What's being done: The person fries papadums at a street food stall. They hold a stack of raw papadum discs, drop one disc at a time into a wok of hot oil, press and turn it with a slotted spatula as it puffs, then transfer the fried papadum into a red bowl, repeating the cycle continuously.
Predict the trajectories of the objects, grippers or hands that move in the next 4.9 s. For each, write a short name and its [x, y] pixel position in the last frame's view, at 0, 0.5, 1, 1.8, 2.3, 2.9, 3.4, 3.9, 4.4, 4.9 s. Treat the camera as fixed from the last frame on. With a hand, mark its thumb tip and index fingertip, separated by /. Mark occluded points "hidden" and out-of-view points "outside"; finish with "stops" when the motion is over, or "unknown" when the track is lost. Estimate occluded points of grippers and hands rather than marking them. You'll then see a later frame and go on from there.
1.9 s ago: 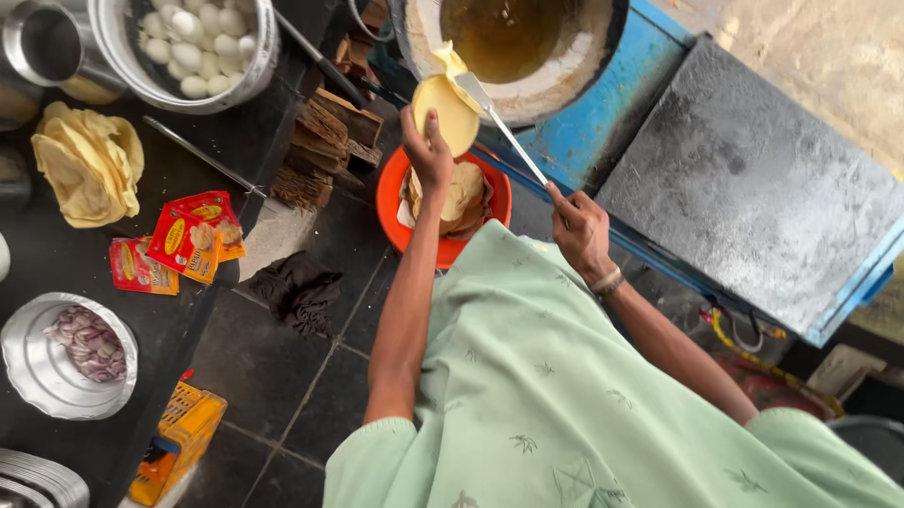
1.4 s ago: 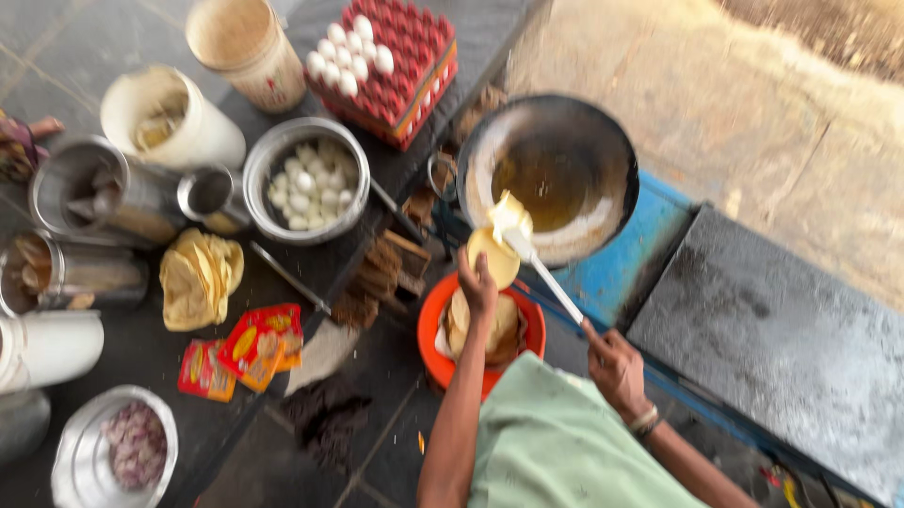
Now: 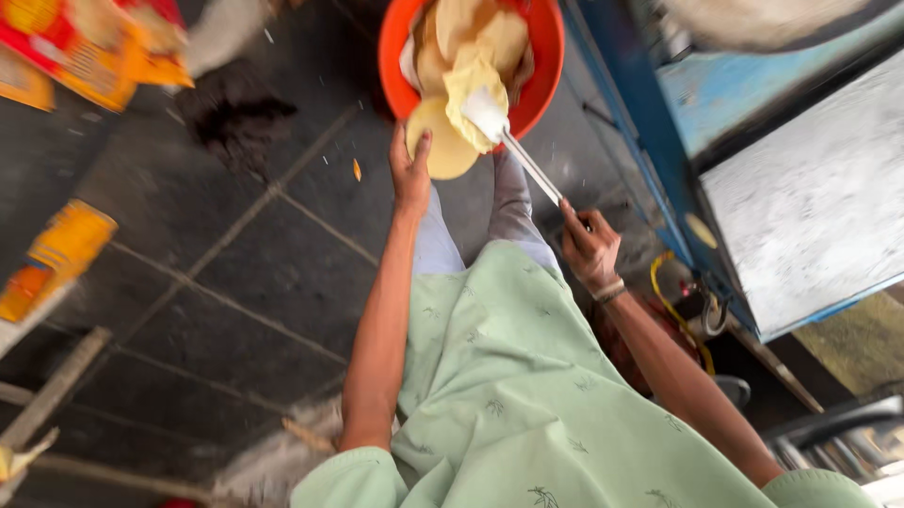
metal spatula: [524, 158] [487, 95] [457, 128] [568, 1] [797, 15] outside outside outside outside outside
stack of raw papadum discs: [441, 138] [408, 82] [356, 151] [454, 149] [382, 136] [339, 129] [329, 152] [317, 166] [325, 154] [335, 164]
papadum: [476, 99] [473, 59] [479, 40] stops
papadum: hidden hidden hidden [481, 145] [619, 141] [723, 23] [683, 33] outside outside outside
left hand: [431, 122]/[429, 109] [402, 47]/[393, 43] [349, 136]/[346, 132] [454, 145]/[434, 112] [358, 135]/[356, 107] [308, 136]/[314, 109] [300, 155]/[305, 130] [289, 170]/[296, 149] [294, 157]/[297, 134] [306, 166]/[310, 144]
right hand: [570, 222]/[563, 199] [504, 133]/[498, 107] [462, 167]/[457, 172] [519, 161]/[536, 156] [668, 153]/[671, 157] [777, 43]/[775, 54] [756, 28]/[747, 38] [797, 53]/[771, 73] [784, 26]/[775, 32] [773, 32]/[767, 33]

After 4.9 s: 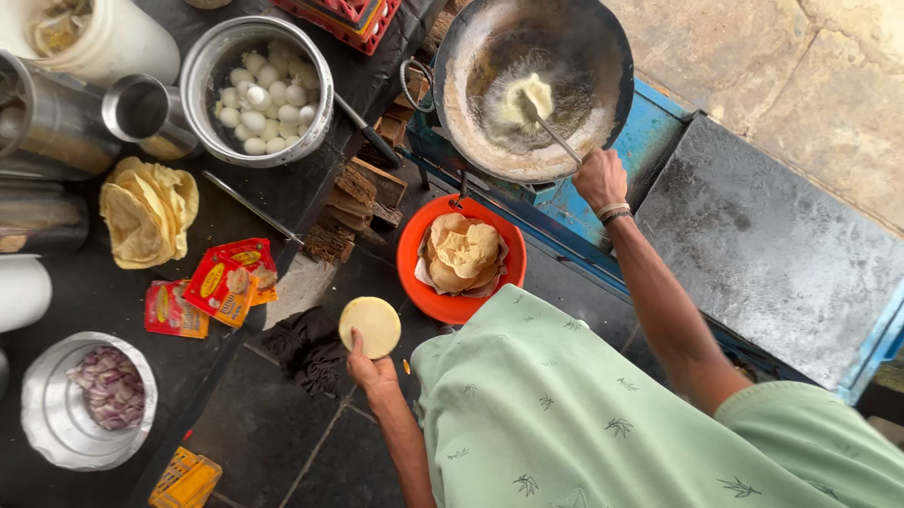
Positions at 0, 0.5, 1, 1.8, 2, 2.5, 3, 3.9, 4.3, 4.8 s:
metal spatula: [555, 137] [563, 140] [566, 175] [552, 176] [547, 186] [549, 197] [523, 210] [529, 183] [523, 182] [536, 179]
stack of raw papadum discs: [370, 327] [369, 327] [377, 321] [388, 301] [394, 300] [444, 234] [473, 185] [492, 145] [489, 140] [507, 116]
papadum: [525, 102] [530, 99] [531, 124] [527, 150] [514, 161] [496, 163] [486, 162] [512, 120] [507, 129] [506, 85]
left hand: [351, 330]/[354, 320] [351, 329]/[352, 320] [360, 323]/[360, 312] [374, 300]/[372, 291] [381, 296]/[378, 288] [443, 223]/[427, 207] [469, 181]/[459, 163] [491, 141]/[476, 115] [488, 144]/[477, 119] [505, 147]/[506, 105]
right hand: [576, 168]/[577, 170] [583, 170]/[584, 172] [607, 208]/[601, 213] [591, 199]/[586, 198] [605, 212]/[584, 199] [598, 223]/[575, 207] [560, 249]/[547, 229] [551, 236]/[546, 205] [549, 239]/[541, 211] [551, 237]/[541, 214]

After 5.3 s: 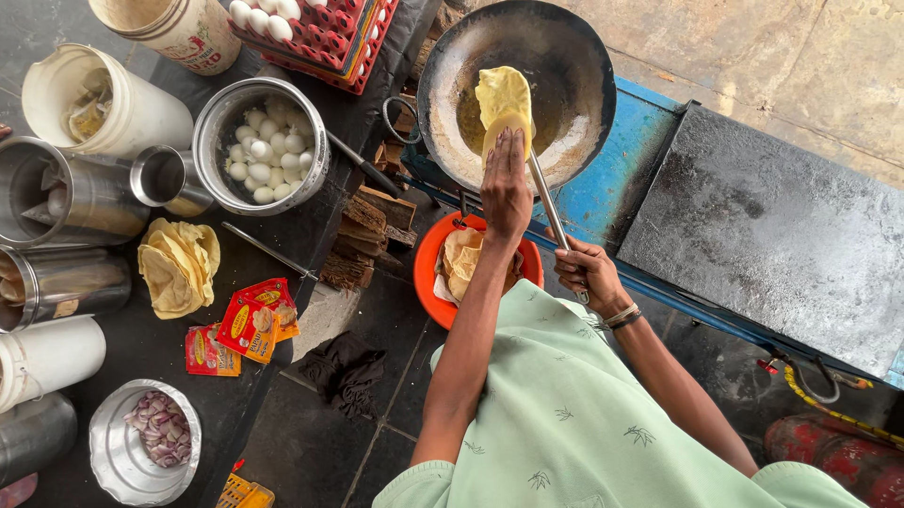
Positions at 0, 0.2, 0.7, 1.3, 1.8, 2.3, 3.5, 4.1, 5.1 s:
metal spatula: [544, 195] [548, 194] [551, 195] [548, 197] [542, 186] [529, 208] [490, 305] [481, 258] [431, 234]
stack of raw papadum discs: [507, 140] [512, 137] [515, 139] [508, 140] [488, 152] [480, 184] [423, 335] [400, 355] [440, 315]
papadum: [504, 102] [509, 96] [515, 96] [508, 113] [516, 114] [502, 146] [448, 253] stops
left hand: [513, 168]/[515, 129] [519, 166]/[522, 129] [525, 164]/[528, 128] [510, 177]/[504, 137] [487, 162]/[480, 146] [478, 184]/[464, 168] [412, 322]/[399, 320] [391, 352]/[379, 344] [413, 332]/[428, 316]
right hand: [561, 253]/[547, 231] [564, 252]/[551, 231] [567, 253]/[553, 232] [567, 255]/[561, 234] [573, 240]/[565, 215] [572, 258]/[561, 235] [523, 321]/[503, 305] [513, 295]/[512, 300] [451, 308]/[446, 294]

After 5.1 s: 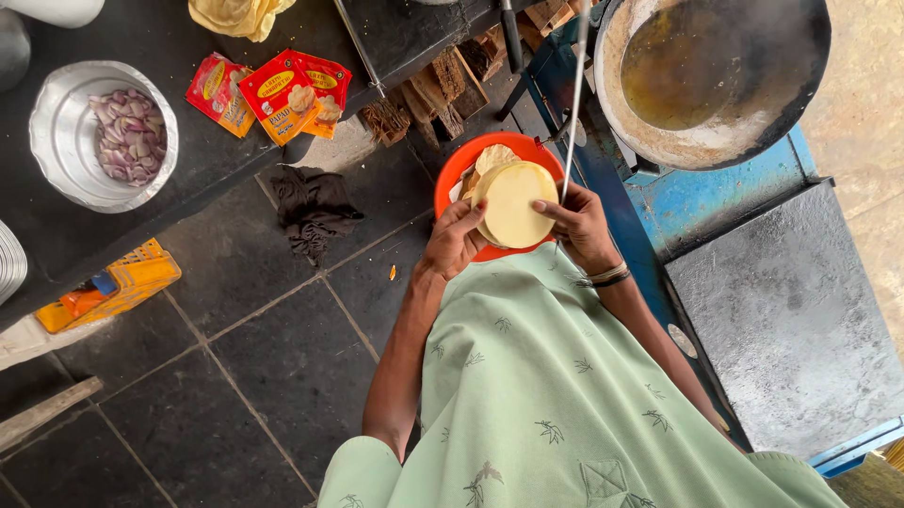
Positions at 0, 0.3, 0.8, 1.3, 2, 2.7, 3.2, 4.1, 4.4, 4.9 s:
metal spatula: [573, 120] [586, 121] [712, 163] [759, 217] [640, 122] [711, 130] [707, 127] [649, 125] [665, 116] [637, 123]
stack of raw papadum discs: [517, 205] [535, 202] [629, 230] [663, 264] [568, 195] [405, 218] [426, 201] stops
papadum: [487, 198] [487, 197] [491, 200] [663, 106] [709, 40] [707, 59] [706, 78] [673, 69] [664, 66] [646, 71]
left hand: [480, 203]/[500, 199] [497, 201]/[496, 188] [498, 194]/[495, 185] [642, 92]/[619, 92] [555, 205]/[555, 181] [405, 232]/[394, 215] [425, 213]/[415, 201] stops
right hand: [537, 204]/[535, 189] [549, 206]/[549, 194] [641, 232]/[646, 228] [676, 269]/[680, 268] [625, 191]/[612, 201] [718, 164]/[720, 172] [712, 157]/[716, 163] [663, 163]/[664, 152] [669, 152]/[668, 143] [645, 164]/[641, 160]

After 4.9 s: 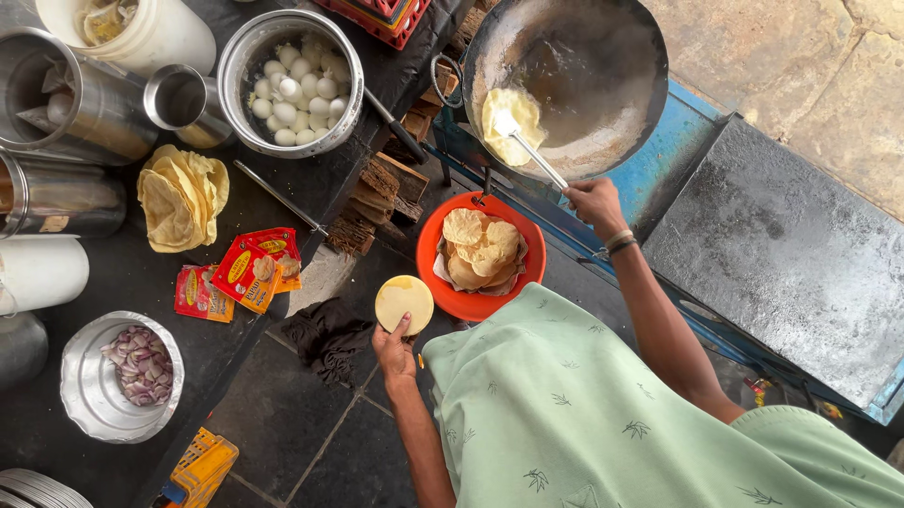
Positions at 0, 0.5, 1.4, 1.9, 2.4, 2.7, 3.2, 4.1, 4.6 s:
metal spatula: [538, 158] [535, 183] [540, 182] [541, 185] [546, 190] [549, 191] [551, 185] [578, 163] [565, 158]
stack of raw papadum discs: [404, 305] [411, 242] [492, 118] [509, 108] [512, 114] [505, 111] [516, 113] [530, 99] [514, 107]
papadum: [513, 124] [504, 125] [518, 111] [529, 105] [532, 115] [533, 117] [537, 109] [533, 103] [510, 96]
left hand: [408, 315]/[395, 303] [415, 248]/[396, 234] [494, 133]/[478, 102] [508, 130]/[497, 95] [511, 132]/[502, 99] [504, 130]/[493, 101] [518, 131]/[507, 98] [548, 108]/[511, 69] [535, 118]/[490, 87]
right hand: [563, 187]/[560, 184] [559, 208]/[554, 210] [562, 220]/[551, 229] [558, 224]/[543, 233] [562, 224]/[543, 235] [566, 225]/[545, 235] [567, 224]/[549, 232] [582, 191]/[576, 201] [574, 189]/[581, 190]

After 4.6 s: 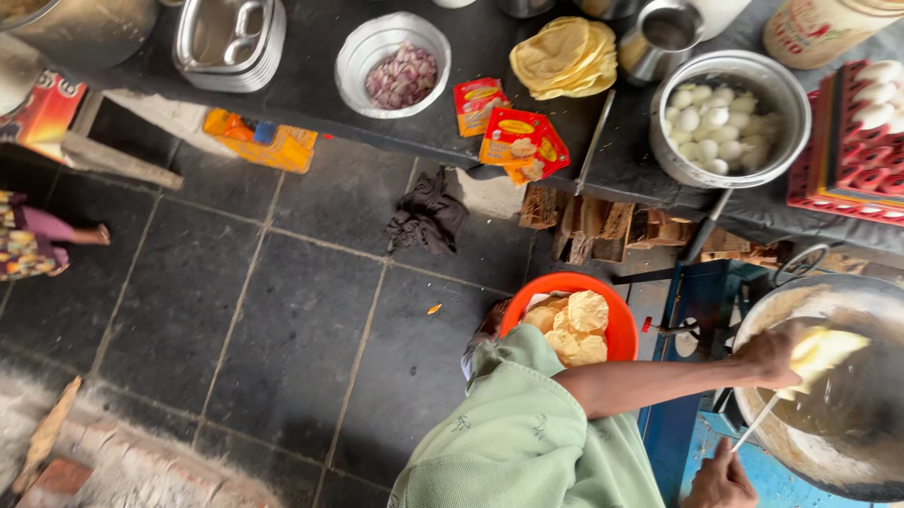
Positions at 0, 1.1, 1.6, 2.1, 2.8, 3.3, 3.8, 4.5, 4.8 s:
metal spatula: [760, 418] [763, 420] [748, 436] [763, 439] [748, 436] [738, 431] [732, 439] [615, 425] [587, 423]
stack of raw papadum discs: [805, 353] [812, 364] [797, 366] [797, 368] [789, 371] [769, 366] [762, 365] [582, 360] [557, 348]
papadum: [831, 350] [861, 386] [835, 392] [865, 397] [840, 396] [814, 380] [817, 382] [632, 354] [585, 341]
left hand: [805, 379]/[816, 323] [808, 382]/[834, 329] [809, 398]/[839, 344] [801, 390]/[818, 361] [776, 378]/[806, 350] [763, 369]/[800, 343] [751, 372]/[780, 343] [574, 367]/[583, 335] [559, 354]/[569, 323]
right hand: [732, 437]/[728, 443] [728, 442]/[721, 442] [722, 455]/[715, 459] [731, 464]/[729, 460] [714, 460]/[714, 459] [708, 458]/[711, 458] [700, 466]/[710, 464] [616, 471]/[623, 460] [586, 423]/[588, 426]

